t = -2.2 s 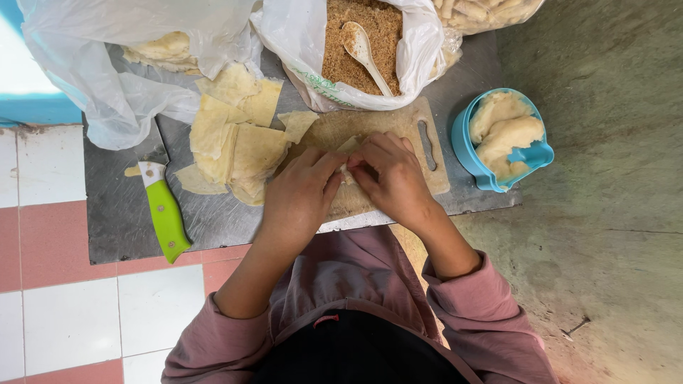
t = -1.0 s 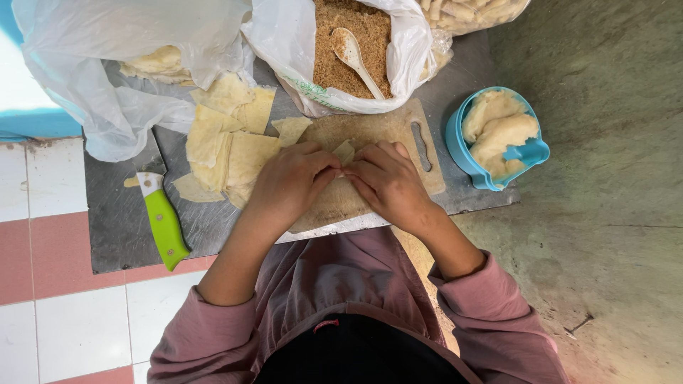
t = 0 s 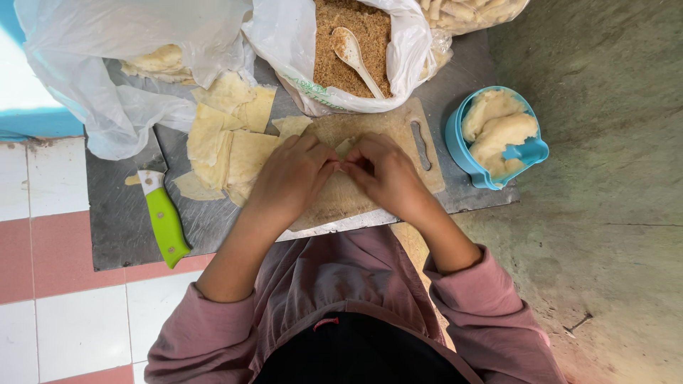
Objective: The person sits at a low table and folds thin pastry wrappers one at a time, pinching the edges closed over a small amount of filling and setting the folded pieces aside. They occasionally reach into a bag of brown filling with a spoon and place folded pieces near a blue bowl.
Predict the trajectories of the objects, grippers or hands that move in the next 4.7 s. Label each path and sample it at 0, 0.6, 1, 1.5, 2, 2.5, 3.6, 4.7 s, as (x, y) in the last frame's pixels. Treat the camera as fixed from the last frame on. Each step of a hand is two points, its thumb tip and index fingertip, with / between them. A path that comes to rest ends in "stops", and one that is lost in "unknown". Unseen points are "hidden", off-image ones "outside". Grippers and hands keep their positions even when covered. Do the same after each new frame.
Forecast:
small pastry wrapper: (343, 155) (342, 155) (344, 153) (344, 153) (345, 153) (347, 152) (337, 140) hidden
left hand: (336, 168)/(334, 162) (330, 170)/(333, 157) (328, 178)/(333, 158) (338, 173)/(338, 150) (339, 158)/(331, 150) (338, 157)/(336, 140) (272, 171)/(261, 138) (190, 190)/(185, 173)
right hand: (346, 169)/(352, 162) (347, 170)/(347, 161) (350, 172)/(352, 155) (347, 171)/(347, 155) (345, 165)/(345, 142) (347, 161)/(352, 136) (346, 150)/(337, 99) outside

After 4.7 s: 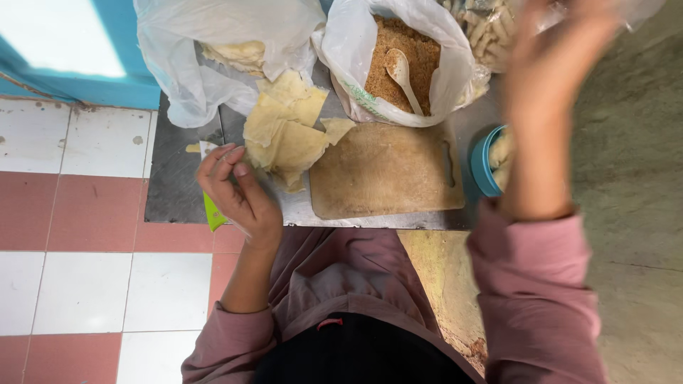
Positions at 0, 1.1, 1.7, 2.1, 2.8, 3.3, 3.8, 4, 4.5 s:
small pastry wrapper: hidden (330, 120) (357, 173) (384, 190) (377, 194) (387, 161) stops
small stack of pastry wrappers: (297, 146) (291, 139) (301, 145) (301, 145) (301, 145) (290, 144) (285, 135) (291, 136) (284, 130)
left hand: (241, 168)/(240, 152) (258, 148)/(256, 141) (349, 183)/(348, 148) (381, 194)/(384, 184) (360, 214)/(350, 216) (266, 142)/(265, 134) (268, 143)/(266, 123) (260, 139)/(258, 125) (270, 154)/(267, 134)
right hand: outside (341, 105)/(337, 93) (381, 171)/(371, 157) (417, 159)/(413, 139) (393, 172)/(389, 141) (312, 154)/(308, 141) (298, 135)/(291, 128) (319, 140)/(313, 131) (311, 136)/(302, 120)

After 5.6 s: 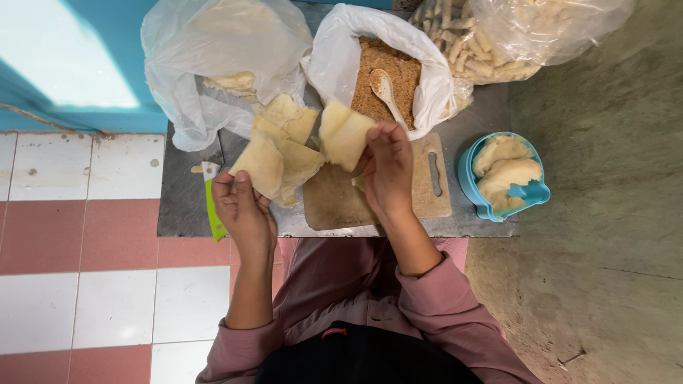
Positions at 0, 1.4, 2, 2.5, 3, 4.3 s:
small pastry wrapper: hidden hidden (284, 169) (330, 147) (438, 186) (419, 179)
small stack of pastry wrappers: (258, 165) (341, 166) (284, 171) (262, 173) (294, 159) (294, 159)
left hand: (238, 171)/(235, 167) (331, 179)/(327, 173) (278, 176)/(276, 171) (241, 186)/(241, 176) (339, 165)/(335, 146) (387, 197)/(389, 190)
right hand: (368, 131)/(367, 127) (356, 172)/(354, 167) (325, 145)/(323, 125) (352, 143)/(347, 140) (447, 183)/(441, 179) (484, 232)/(496, 218)

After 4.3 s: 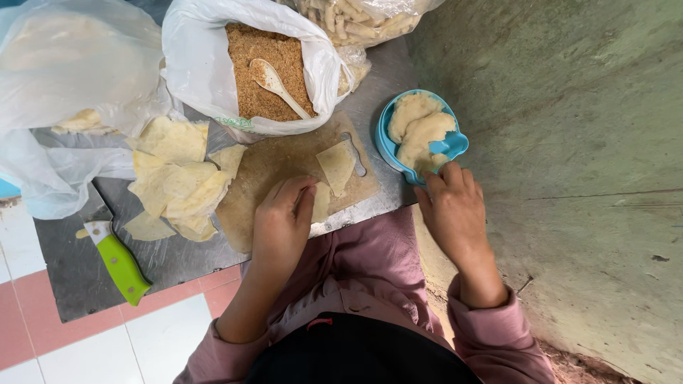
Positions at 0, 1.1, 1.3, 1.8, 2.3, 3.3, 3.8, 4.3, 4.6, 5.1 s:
white plastic spoon: (275, 86) (275, 86) (275, 86) (277, 86) (291, 88) (300, 192) (304, 154) (280, 95) stops
small pastry wrapper: (319, 202) (319, 202) (319, 202) (319, 202) (319, 202) (289, 188) (289, 187) (290, 188) (290, 189) (295, 187)
left hand: (310, 191)/(310, 182) (294, 202)/(283, 195) (300, 197)/(293, 194) (278, 189)/(275, 188) (271, 197)/(268, 194) (274, 205)/(267, 196) (273, 202)/(272, 192) (281, 204)/(277, 195) stops
right hand: (419, 192)/(425, 176) (341, 197)/(306, 173) (333, 151)/(327, 130) (301, 96)/(301, 81) (306, 79)/(301, 80) (324, 199)/(318, 191) (328, 165)/(327, 160) (312, 115)/(299, 79) (304, 177)/(304, 129) (307, 179)/(314, 119)

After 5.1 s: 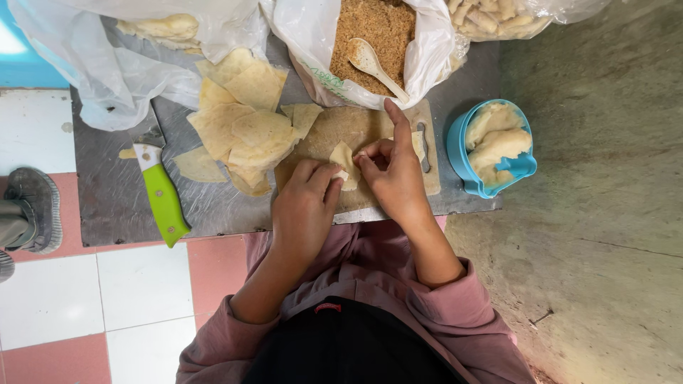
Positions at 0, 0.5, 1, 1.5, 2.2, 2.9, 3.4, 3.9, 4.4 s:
left hand: (340, 180)/(336, 170) (340, 182)/(349, 166) (341, 185)/(340, 176) (327, 194)/(335, 177) (336, 178)/(329, 173) (335, 171)/(333, 164) (336, 171)/(332, 159) (335, 163)/(324, 155) (336, 163)/(334, 141)
right hand: (362, 161)/(391, 102) (364, 165)/(397, 105) (358, 171)/(366, 118) (354, 174)/(373, 127) (344, 166)/(350, 133) (345, 167)/(352, 138) stops

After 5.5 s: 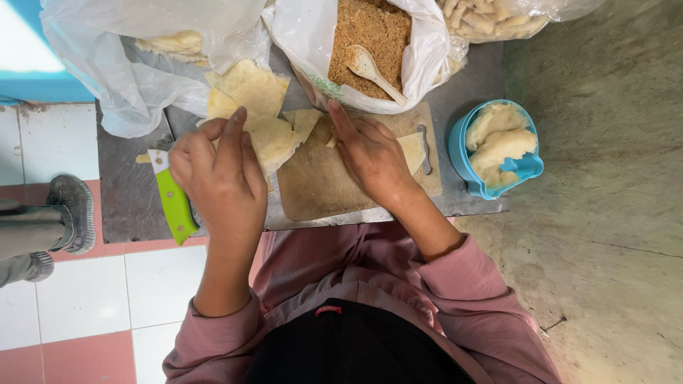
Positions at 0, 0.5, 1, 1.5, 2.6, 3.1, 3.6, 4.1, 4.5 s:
white plastic spoon: (371, 71) (371, 71) (371, 71) (371, 71) (371, 71) (371, 71) (371, 71) (383, 71) (387, 66)
small pastry wrapper: (332, 142) (335, 162) hidden hidden hidden hidden hidden hidden hidden
small pastry wrapper: (412, 150) (412, 150) (412, 150) (401, 163) (352, 173) stops
left hand: (245, 138)/(243, 118) (290, 129)/(284, 108) (299, 147)/(294, 128) (387, 166)/(383, 135) (333, 177)/(327, 164) (329, 177)/(318, 168) (327, 177)/(315, 174) (325, 179)/(317, 178) (327, 179)/(321, 178)
right hand: (339, 144)/(334, 99) (348, 158)/(335, 103) (533, 34)/outside (407, 152)/(423, 93) (462, 203)/(466, 185) (379, 179)/(349, 147) (402, 184)/(380, 154) (399, 80)/(403, 78) (410, 69)/(408, 65)

